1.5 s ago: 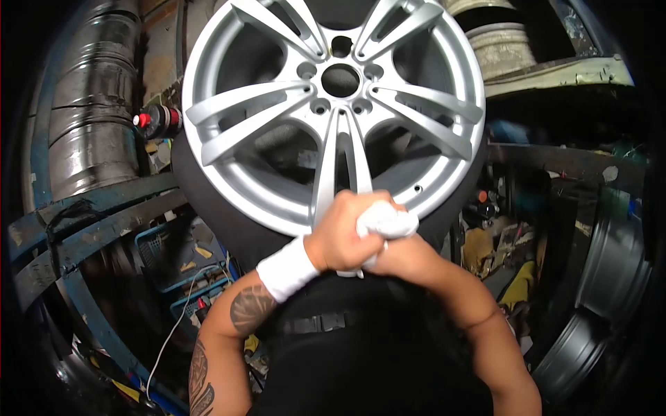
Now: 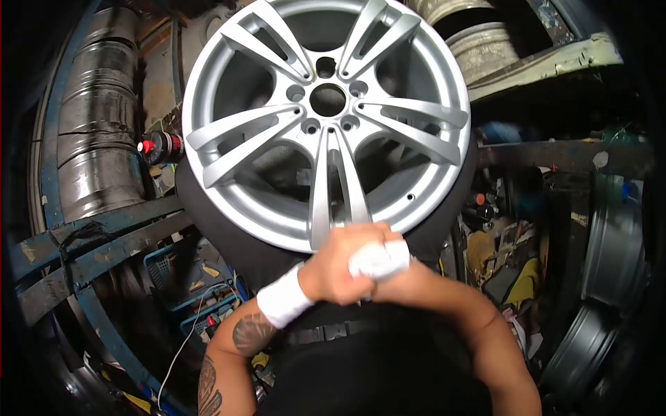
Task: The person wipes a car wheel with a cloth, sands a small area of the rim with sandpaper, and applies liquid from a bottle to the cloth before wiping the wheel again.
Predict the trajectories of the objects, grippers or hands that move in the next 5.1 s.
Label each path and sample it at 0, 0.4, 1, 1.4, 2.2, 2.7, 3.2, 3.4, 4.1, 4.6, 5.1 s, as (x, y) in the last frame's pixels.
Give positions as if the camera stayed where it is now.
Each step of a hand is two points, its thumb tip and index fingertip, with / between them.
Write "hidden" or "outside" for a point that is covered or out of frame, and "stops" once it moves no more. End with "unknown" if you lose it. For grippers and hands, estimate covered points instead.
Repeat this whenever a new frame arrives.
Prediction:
large white cloth: (379, 259) (383, 256) (309, 87) (259, 163) (207, 276) (235, 246) (393, 278) (390, 271) (406, 270) (393, 282) (279, 186)
small white cloth: hidden hidden (331, 239) (332, 243) (342, 257) (347, 250) hidden hidden hidden (326, 252) (375, 254)
small piece of sandpaper: (326, 67) (326, 67) (326, 67) (274, 90) hidden hidden hidden hidden hidden hidden hidden
left hand: (368, 271)/(392, 254) (375, 264)/(397, 245) (308, 98)/(314, 70) (257, 144)/(247, 103) (191, 266)/(191, 255) (228, 234)/(229, 227) (379, 278)/(400, 257) (378, 282)/(400, 264) (389, 282)/(405, 266) (378, 289)/(399, 273) (293, 191)/(286, 192)
right hand: (353, 286)/(348, 273) (350, 281)/(346, 270) (337, 257)/(354, 247) (340, 258)/(352, 245) (350, 276)/(361, 265) (360, 261)/(365, 253) (345, 282)/(335, 258) (344, 285)/(335, 260) (367, 291)/(357, 263) (356, 286)/(347, 267) (390, 259)/(391, 260)

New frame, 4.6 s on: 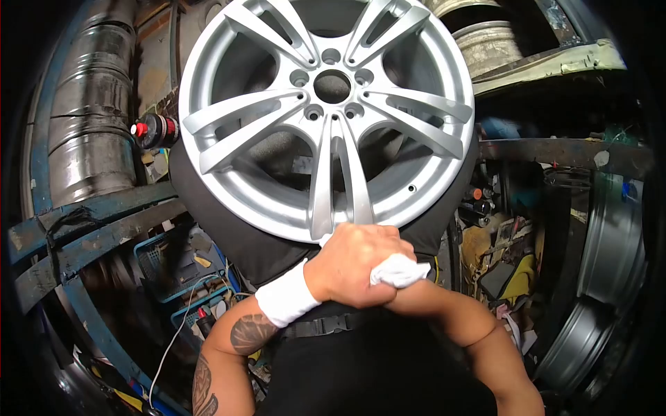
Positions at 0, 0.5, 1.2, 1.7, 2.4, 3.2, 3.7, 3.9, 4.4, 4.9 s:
large white cloth: (399, 271) (281, 168) (351, 235) (355, 239) (365, 237) (296, 254) (297, 256) (299, 246) (287, 205) (280, 199)
small white cloth: (327, 240) (369, 254) (373, 222) (355, 223) (373, 223) (345, 249) (348, 242) (344, 238) (366, 256) (369, 254)
left hand: (383, 280)/(406, 263) (297, 174)/(288, 176) (340, 250)/(331, 248) (352, 247)/(345, 242) (359, 255)/(351, 246) (295, 264)/(283, 254) (294, 260)/(288, 253) (298, 248)/(290, 244) (296, 205)/(275, 211) (287, 201)/(271, 208)
right hand: (358, 277)/(348, 257) (395, 249)/(394, 250) (398, 220)/(393, 206) (382, 228)/(378, 209) (387, 225)/(375, 199) (352, 253)/(362, 245) (353, 243)/(364, 242) (345, 250)/(360, 244) (367, 257)/(371, 253) (361, 257)/(368, 251)

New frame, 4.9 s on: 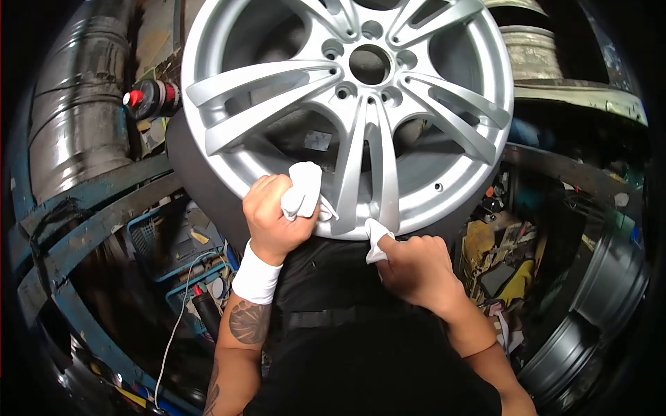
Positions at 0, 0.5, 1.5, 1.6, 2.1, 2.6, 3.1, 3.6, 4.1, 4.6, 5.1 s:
large white cloth: (304, 191) (308, 185) (295, 272) (308, 313) (199, 282) (257, 241) (284, 254) (286, 272) (277, 271) (311, 259) (341, 232)
small white cloth: (377, 240) (370, 223) (414, 237) (396, 186) (192, 224) stops
black bottle with red cap: (206, 310) (206, 310) (206, 310) (206, 310) (206, 310) (206, 310) (206, 310) (206, 310) (197, 323) (200, 326) (237, 324)
left hand: (311, 195)/(292, 202) (314, 190)/(296, 191) (293, 269)/(302, 250) (305, 305)/(321, 283) (153, 267)/(167, 258) (228, 246)/(229, 234) (243, 236)/(241, 211) (239, 311)/(241, 327) (195, 344)/(204, 332) (201, 317)/(195, 315) (272, 315)/(228, 276)
right hand: (385, 259)/(392, 253) (374, 247)/(382, 239) (378, 258)/(362, 251) (331, 253)/(299, 223) (254, 285)/(225, 260) (265, 183)/(260, 197) (284, 209)/(268, 211) (285, 250)/(280, 255) (280, 280)/(271, 261) (333, 250)/(294, 233) (386, 204)/(330, 201)

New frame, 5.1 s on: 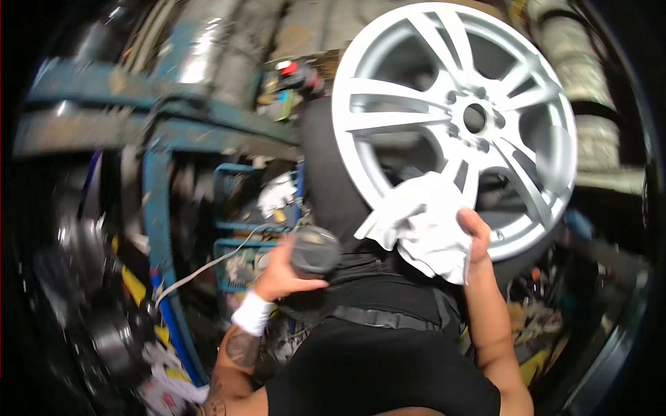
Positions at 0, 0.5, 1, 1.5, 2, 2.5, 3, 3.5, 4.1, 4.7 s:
large white cloth: (421, 224) (417, 219) (419, 207) (421, 205) (416, 207) (415, 214) (410, 215) (415, 162) (399, 197) (402, 199)
black bottle with red cap: (312, 253) (271, 153) (323, 147) (351, 129) (304, 104) (310, 107) (299, 109) (317, 160) (249, 217) (274, 197)
left hand: (322, 285)/(304, 234) (195, 169)/(217, 93) (257, 133)/(316, 101) (312, 106)/(375, 97) (258, 120)/(324, 67) (272, 117)/(329, 73) (261, 124)/(318, 73) (282, 208)/(323, 109) (240, 209)/(251, 206) (401, 217)/(395, 174)
right hand: (461, 211)/(421, 200) (428, 200)/(400, 198) (406, 201)/(388, 202) (391, 220)/(398, 225) (424, 184)/(404, 198) (422, 193)/(404, 203) (418, 197)/(394, 197) (444, 154)/(415, 140) (422, 178)/(401, 168) (420, 196)/(390, 181)

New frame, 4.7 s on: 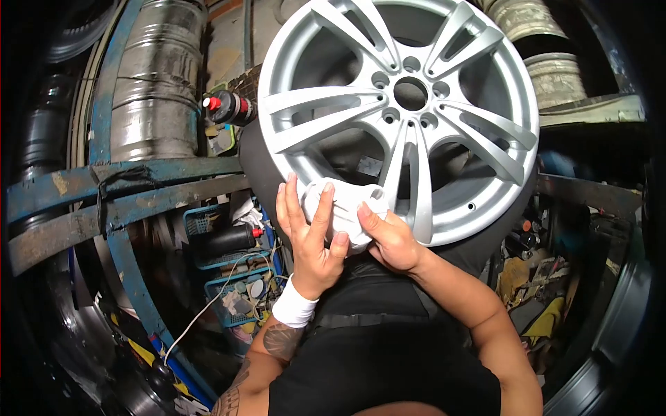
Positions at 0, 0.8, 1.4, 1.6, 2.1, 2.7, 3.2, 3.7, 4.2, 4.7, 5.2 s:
large white cloth: (346, 211) (358, 207) (360, 208) (363, 205) (370, 209) (369, 217) (378, 220) (408, 213) (434, 226) (414, 226) (429, 231)
left hand: (348, 231)/(332, 187) (337, 227)/(345, 188) (364, 229)/(361, 198) (366, 217)/(366, 184) (359, 209)/(358, 179) (335, 220)/(334, 176) (359, 204)/(359, 174) (373, 201)/(377, 185) (419, 320)/(433, 317) (264, 165)/(235, 153) (257, 157)/(243, 143)
right hand: (362, 204)/(329, 195) (367, 215)/(343, 205) (394, 192)/(353, 186) (384, 205)/(351, 194) (380, 207)/(361, 191) (363, 236)/(345, 212) (387, 229)/(365, 196) (435, 202)/(406, 188) (430, 251)/(423, 231) (406, 260)/(415, 264) (412, 268)/(418, 273)

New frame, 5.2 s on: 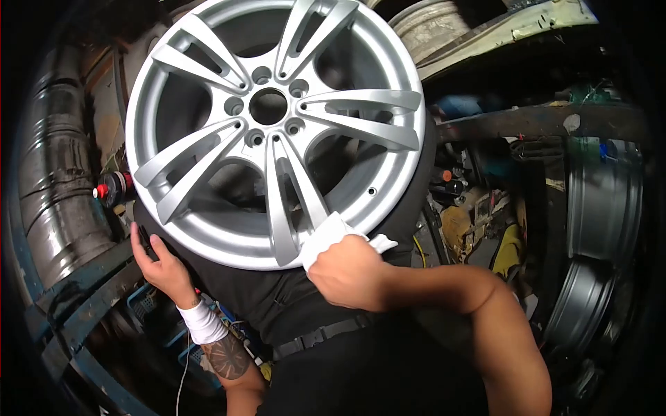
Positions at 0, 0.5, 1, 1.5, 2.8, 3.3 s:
large white cloth: (333, 237) (351, 245) (416, 110) (425, 112) (173, 68) (146, 70)
left hand: (150, 235)/(135, 225) (168, 194)/(140, 181) (168, 193)/(141, 181) (142, 130)/(115, 125) (131, 110)/(134, 118) (131, 111)/(134, 120)
right hand: (331, 281)/(340, 281) (368, 258)/(387, 250) (438, 130)/(440, 132) (437, 129)/(443, 127) (164, 53)/(173, 54) (149, 44)/(143, 52)

